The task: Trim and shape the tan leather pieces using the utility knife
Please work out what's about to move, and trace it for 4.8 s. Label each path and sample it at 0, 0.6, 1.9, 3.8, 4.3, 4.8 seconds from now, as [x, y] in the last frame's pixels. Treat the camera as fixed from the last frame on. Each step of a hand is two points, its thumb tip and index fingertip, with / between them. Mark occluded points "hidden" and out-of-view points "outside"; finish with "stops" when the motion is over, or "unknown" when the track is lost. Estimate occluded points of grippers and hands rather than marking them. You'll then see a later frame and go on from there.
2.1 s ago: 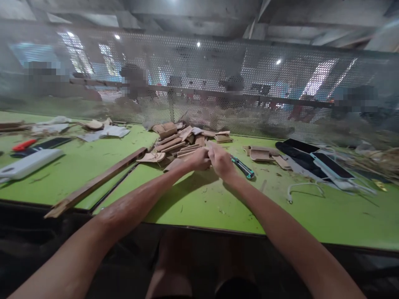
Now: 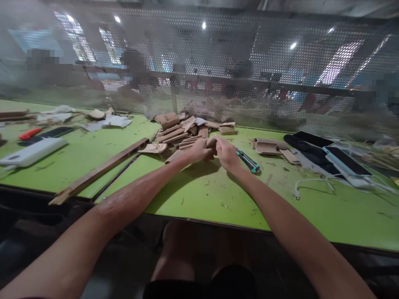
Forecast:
black smartphone: [312, 140] [312, 140] [312, 140] [308, 138] [287, 120] [228, 138]
right hand: [216, 143]/[209, 133] [219, 144]/[213, 141] [218, 141]/[211, 138] [306, 143]/[312, 138] [267, 129]/[277, 125] [230, 145]/[232, 140]

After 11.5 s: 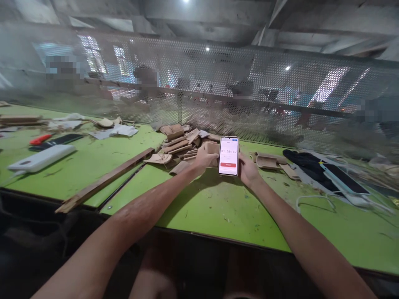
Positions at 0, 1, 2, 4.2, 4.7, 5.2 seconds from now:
curved tan piece: [212, 149] [211, 150] [211, 149] [217, 155] [218, 154] hidden
black smartphone: [229, 156] [226, 158] [228, 157] [301, 158] stops
left hand: [220, 155]/[215, 145] [220, 158]/[215, 145] [218, 158]/[215, 147] [221, 157]/[223, 156] [222, 156]/[222, 156] unknown
right hand: [236, 152]/[232, 147] [233, 155]/[229, 149] [234, 154]/[229, 152] [309, 152]/[314, 155] [284, 143]/[284, 140] [231, 158]/[224, 157]

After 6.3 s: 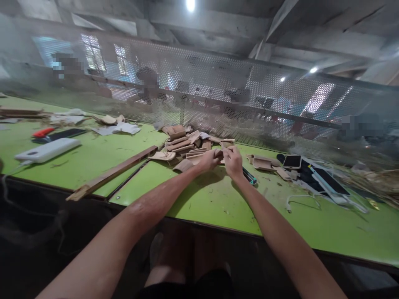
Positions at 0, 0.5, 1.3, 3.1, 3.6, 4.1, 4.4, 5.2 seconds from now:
right hand: [224, 150]/[220, 149] [219, 152]/[217, 146] [217, 155]/[217, 145] [222, 153]/[219, 148] stops

